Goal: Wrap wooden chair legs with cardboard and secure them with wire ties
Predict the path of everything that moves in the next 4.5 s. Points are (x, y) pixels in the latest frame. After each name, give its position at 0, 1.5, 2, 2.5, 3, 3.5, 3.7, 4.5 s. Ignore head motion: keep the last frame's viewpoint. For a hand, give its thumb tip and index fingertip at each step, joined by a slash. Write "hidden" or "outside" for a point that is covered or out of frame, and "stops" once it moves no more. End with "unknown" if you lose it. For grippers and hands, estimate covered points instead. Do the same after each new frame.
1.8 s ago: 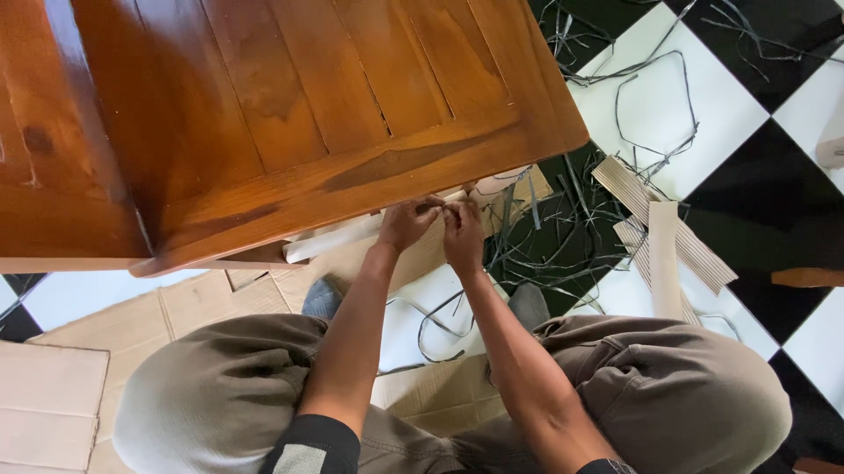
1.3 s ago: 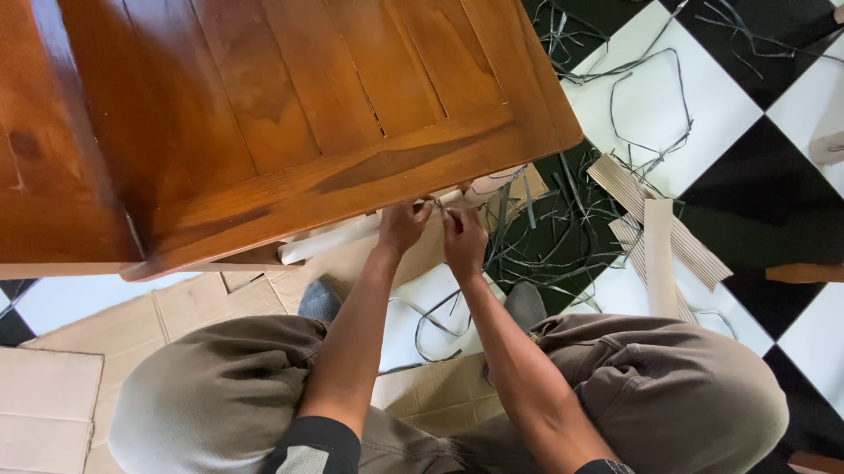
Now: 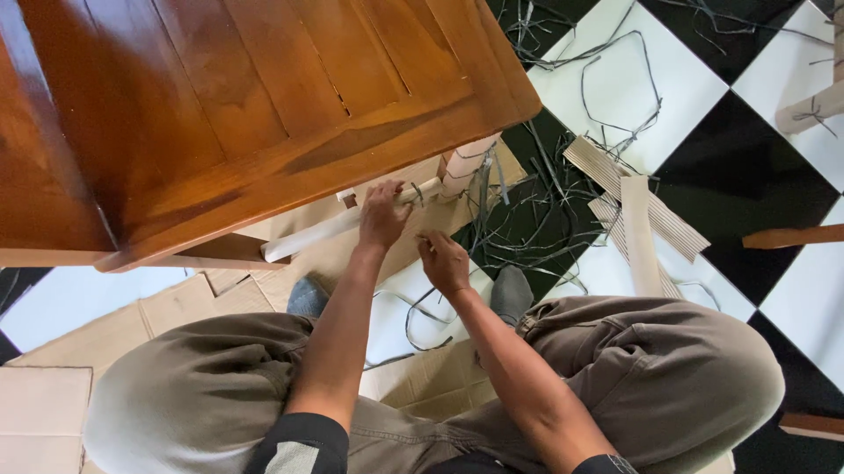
dark wire tie: hidden hidden (481, 211) (428, 243) (401, 241) (392, 218) (389, 218) (391, 207)
left hand: (408, 207)/(402, 185) (424, 270)/(428, 265) (444, 243)/(442, 236) (403, 227)/(395, 206) (393, 217)/(390, 211) (389, 215)/(385, 214) (387, 216)/(383, 215) (377, 187)/(375, 192)
right hand: (420, 240)/(419, 237) (508, 223)/(509, 212) (509, 195)/(497, 203) (436, 242)/(437, 250) (416, 254)/(415, 257) (401, 207)/(397, 215) (390, 203)/(391, 214) (388, 194)/(399, 215)

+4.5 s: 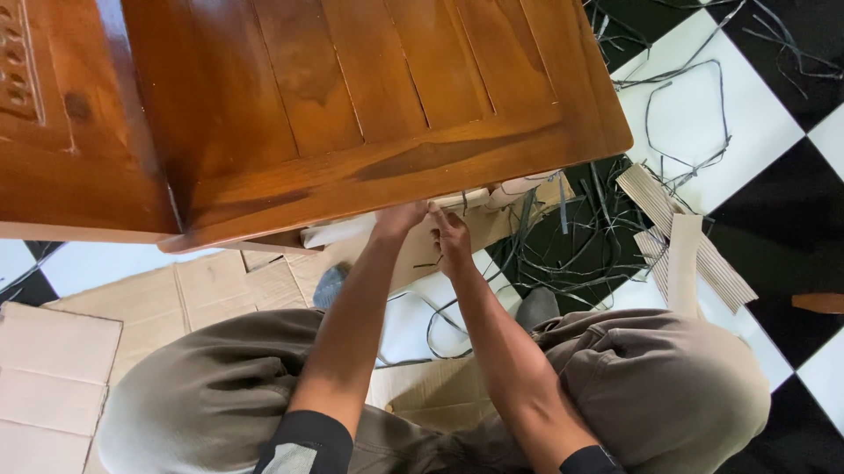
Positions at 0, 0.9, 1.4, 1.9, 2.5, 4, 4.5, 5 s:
dark wire tie: (431, 215) (427, 215) (429, 217) (428, 219) (421, 208) (419, 229) (423, 226) (426, 221)
left hand: (420, 192)/(417, 197) (355, 216)/(352, 217) (351, 227)/(348, 227) (430, 190)/(424, 189) (427, 212)/(424, 207) (416, 225)/(421, 219) (422, 223)/(425, 220) (425, 223)/(422, 226)
right hand: (431, 201)/(438, 223) (429, 204)/(438, 224) (430, 208)/(438, 225) (430, 209)/(439, 230) (428, 205)/(434, 218) (421, 240)/(427, 247) (425, 199)/(434, 207) (434, 201)/(444, 208)

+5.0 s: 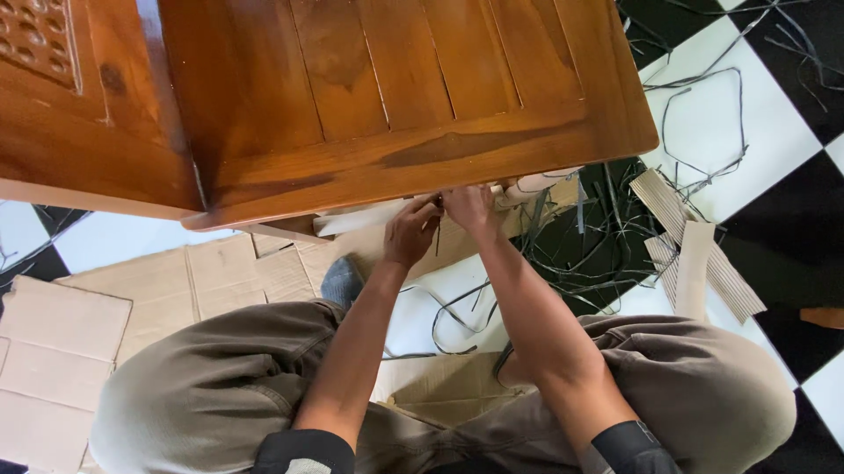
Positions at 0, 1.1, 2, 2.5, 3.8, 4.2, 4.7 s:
left hand: (439, 214)/(436, 217) (438, 211)/(439, 205) (443, 201)/(441, 195) (431, 192)/(431, 189) (435, 208)/(438, 201) stops
right hand: (447, 195)/(457, 202) (465, 197)/(463, 216) (436, 211)/(435, 218) (440, 217)/(436, 210) (443, 235)/(439, 230) (436, 223)/(439, 223) (434, 211)/(431, 208)

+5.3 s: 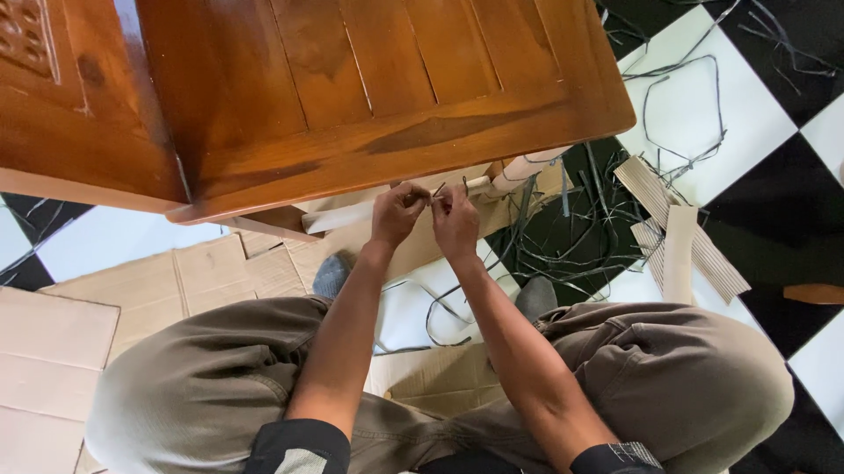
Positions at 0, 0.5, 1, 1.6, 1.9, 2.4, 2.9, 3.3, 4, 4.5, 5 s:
left hand: (428, 201)/(429, 194) (424, 199)/(428, 193) (425, 198)/(427, 195) (422, 203)/(426, 192) (424, 201)/(425, 194) (413, 190)/(417, 189) (427, 192)/(423, 189) (412, 180)/(416, 189) (411, 179)/(414, 190) (427, 196)/(418, 177) (424, 195)/(423, 191)
right hand: (434, 199)/(441, 196) (431, 199)/(431, 199) (432, 202)/(432, 202) (430, 198)/(431, 205) (432, 198)/(432, 204) (435, 196)/(434, 199) (433, 196)/(430, 197) (432, 209)/(433, 212) (429, 216)/(429, 220) stops

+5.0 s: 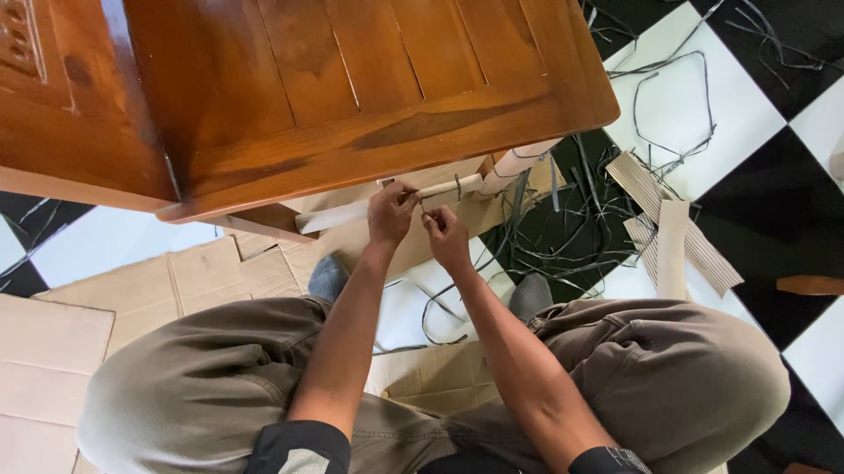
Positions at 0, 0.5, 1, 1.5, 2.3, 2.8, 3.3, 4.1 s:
right hand: (427, 218)/(425, 218) (424, 218)/(424, 219) (434, 213)/(424, 202) (418, 207)/(420, 205) (425, 196)/(422, 198) (427, 196)/(434, 195) (424, 197)/(423, 197) (422, 201)/(422, 199)

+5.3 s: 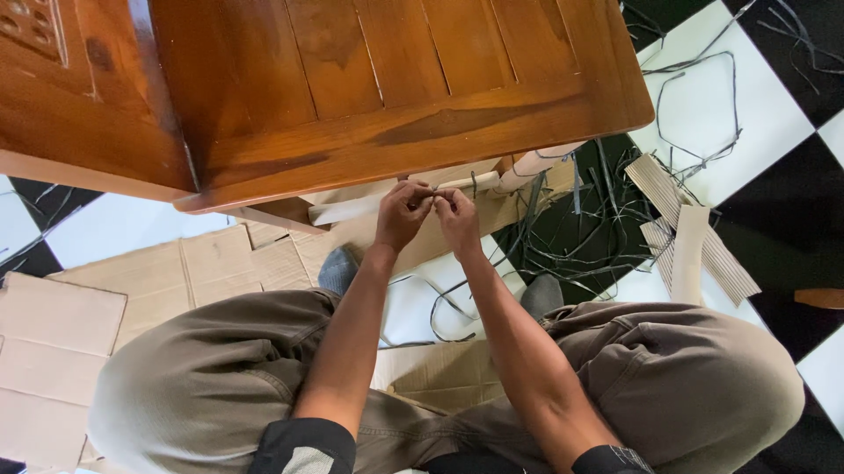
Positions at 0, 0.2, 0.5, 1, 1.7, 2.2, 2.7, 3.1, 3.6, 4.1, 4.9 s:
dark wire tie: hidden hidden hidden hidden hidden hidden hidden hidden hidden (567, 221) (476, 252)
left hand: (430, 198)/(431, 191) (429, 197)/(429, 192) (427, 196)/(427, 193) (424, 190)/(423, 189) (422, 188)/(420, 184) (426, 234)/(423, 231) (462, 260)/(462, 257) (480, 263)/(482, 262) (485, 261)/(485, 259) (485, 256)/(483, 255) (465, 234)/(465, 238)
right hand: (437, 199)/(431, 197) (437, 199)/(433, 197) (436, 200)/(433, 199) (438, 207)/(437, 205) (435, 228)/(437, 226) (450, 257)/(451, 253) (487, 259)/(484, 255) (540, 244)/(542, 240) (573, 234)/(585, 222) (567, 226)/(571, 214) (478, 263)/(482, 252)

